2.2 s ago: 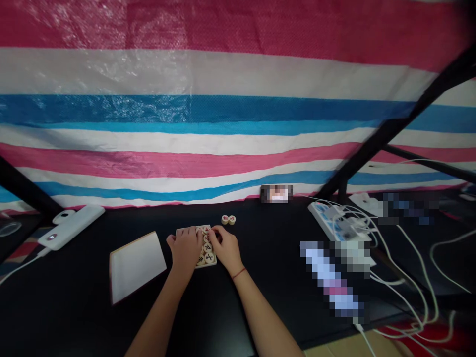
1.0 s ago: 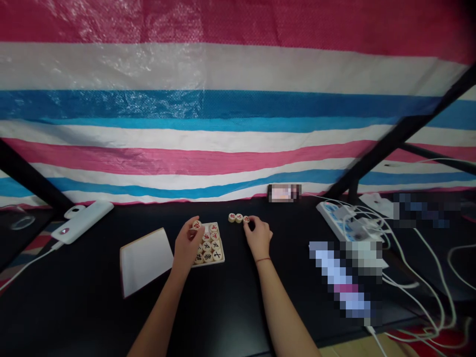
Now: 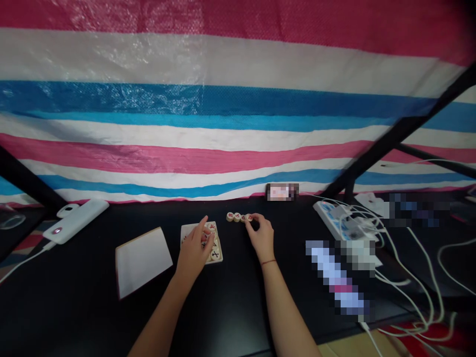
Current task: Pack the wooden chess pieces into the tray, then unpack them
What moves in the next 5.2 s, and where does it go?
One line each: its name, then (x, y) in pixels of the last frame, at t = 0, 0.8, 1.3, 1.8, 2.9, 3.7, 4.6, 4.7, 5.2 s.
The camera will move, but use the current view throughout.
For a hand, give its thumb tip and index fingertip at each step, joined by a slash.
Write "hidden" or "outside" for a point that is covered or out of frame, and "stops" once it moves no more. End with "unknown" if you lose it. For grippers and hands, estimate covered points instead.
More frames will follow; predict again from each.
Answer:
round wooden chess piece: hidden hidden (210, 226) (210, 226) (252, 218) (252, 217) hidden hidden hidden
round wooden chess piece: hidden hidden hidden hidden (199, 222) (229, 225) (251, 215) stops
left hand: (211, 234)/(208, 218) (205, 232)/(207, 222) (208, 232)/(206, 232) (209, 226)/(207, 229) (203, 223)/(201, 217) (218, 238)/(220, 223) (214, 235)/(217, 226) stops
right hand: (248, 219)/(250, 216) (245, 219)/(243, 214) (218, 229)/(212, 231) (216, 230)/(211, 232) (252, 221)/(252, 219) (229, 227)/(228, 222) (251, 218)/(251, 215) (251, 219)/(251, 215) (249, 222)/(251, 215)

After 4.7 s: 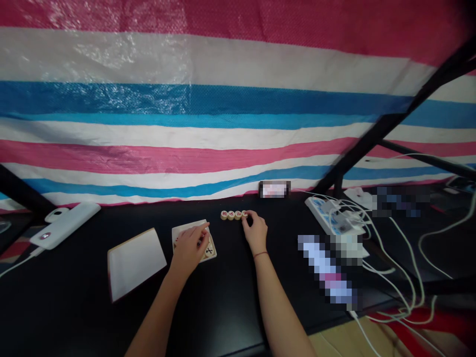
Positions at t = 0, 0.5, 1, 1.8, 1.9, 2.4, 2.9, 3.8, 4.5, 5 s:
round wooden chess piece: hidden hidden hidden hidden hidden hidden (188, 236) (224, 227) (225, 225) hidden
round wooden chess piece: hidden hidden hidden hidden hidden hidden hidden (179, 227) (201, 237) (225, 223)
left hand: (207, 233)/(210, 225) (206, 233)/(209, 226) (185, 228)/(189, 221) unknown
right hand: (245, 217)/(245, 213) (242, 220)/(245, 213) (246, 216)/(245, 210) (206, 228)/(201, 230) (206, 229)/(201, 231) (206, 229)/(201, 231) (195, 243)/(197, 229) (225, 228)/(226, 229) (199, 242)/(198, 237) (226, 226)/(223, 222)

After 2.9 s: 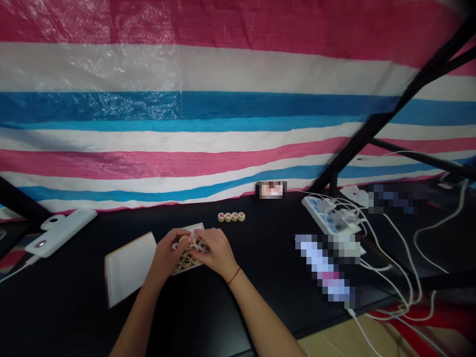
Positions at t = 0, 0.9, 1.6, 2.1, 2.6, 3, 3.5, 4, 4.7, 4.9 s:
round wooden chess piece: (184, 239) (221, 230) (222, 227) hidden hidden hidden hidden hidden hidden hidden
round wooden chess piece: hidden (176, 230) (198, 240) (222, 225) stops
round wooden chess piece: hidden hidden hidden hidden hidden hidden hidden hidden (207, 234) (232, 223)
left hand: (188, 236)/(188, 234) (184, 231)/(178, 221) (196, 246)/(202, 230) (195, 240)/(198, 230) (192, 239)/(195, 231) (190, 238)/(193, 230) (184, 235)/(188, 229) unknown
right hand: (191, 246)/(194, 232) (223, 231)/(223, 231) (195, 245)/(195, 240) (223, 228)/(220, 224) (224, 229)/(223, 226) (223, 228)/(222, 225) (219, 228)/(215, 227) (203, 237)/(199, 237) (206, 236)/(204, 228) (230, 224)/(230, 217)

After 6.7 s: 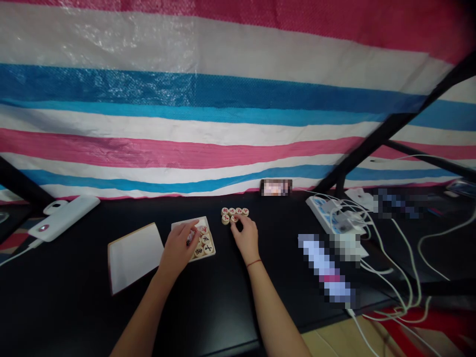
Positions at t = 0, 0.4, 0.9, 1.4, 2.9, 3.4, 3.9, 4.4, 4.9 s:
round wooden chess piece: hidden hidden hidden hidden (193, 228) (207, 235) (245, 217) stops
left hand: (197, 232)/(199, 221) (194, 231)/(197, 222) (191, 228)/(194, 225) (198, 230)/(197, 232) (200, 229)/(197, 220) (203, 239)/(211, 225) (202, 234)/(204, 222) (199, 233)/(203, 225) (198, 232)/(201, 225)
right hand: (235, 222)/(232, 217) (234, 222)/(233, 218) (228, 223)/(227, 217) (208, 230)/(206, 228) (244, 224)/(243, 217) (206, 241)/(206, 233) (246, 219)/(246, 216) (241, 224)/(244, 220) (241, 223)/(243, 219)

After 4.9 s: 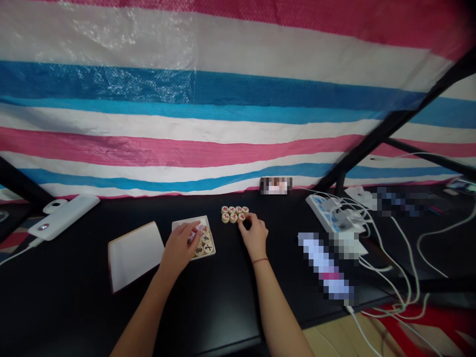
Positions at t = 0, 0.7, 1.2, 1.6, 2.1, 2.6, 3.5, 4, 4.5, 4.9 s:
round wooden chess piece: hidden hidden hidden (209, 228) (252, 217) (248, 219) (249, 219) hidden hidden hidden
round wooden chess piece: hidden hidden hidden hidden (191, 223) (195, 225) (229, 218) (249, 218) stops
left hand: (198, 231)/(201, 224) (201, 228)/(202, 227) (205, 230)/(205, 231) (208, 229)/(209, 225) (196, 223)/(196, 217) (203, 228)/(199, 218) (207, 237)/(209, 222) (200, 232)/(204, 223) (200, 232)/(203, 227) (195, 229)/(199, 225)
right hand: (240, 221)/(243, 218) (221, 226)/(216, 222) (210, 229)/(205, 227) (211, 235)/(208, 224) (247, 219)/(252, 210) (248, 223)/(250, 218) (231, 224)/(230, 216) (248, 222)/(249, 219) (248, 222)/(248, 217) (251, 220)/(250, 215)

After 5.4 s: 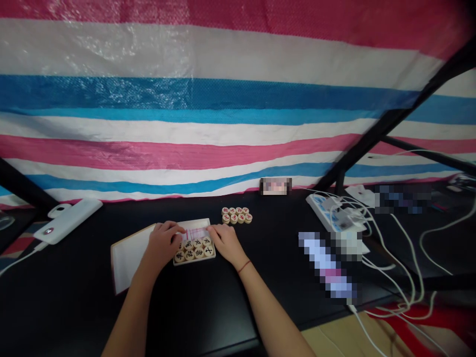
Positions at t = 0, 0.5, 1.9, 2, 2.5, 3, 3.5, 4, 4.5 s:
round wooden chess piece: hidden hidden (201, 232) (202, 232) (234, 223) (226, 227) (227, 226) hidden hidden
round wooden chess piece: hidden hidden hidden hidden (182, 225) (192, 230) (211, 236) (228, 228) (227, 226)
left hand: (176, 233)/(183, 233) (182, 236)/(182, 245) (204, 232)/(204, 228) (204, 232)/(204, 228) (191, 226)/(187, 217) (199, 232)/(198, 222) (206, 243)/(213, 226) (196, 233)/(200, 226) (195, 233)/(200, 229)
right hand: (209, 228)/(206, 234) (212, 228)/(203, 231) (203, 239)/(201, 229) (204, 237)/(202, 229) (234, 223)/(234, 219) (227, 226)/(227, 229) (211, 238)/(211, 232) (229, 231)/(229, 228) (230, 230)/(227, 227)

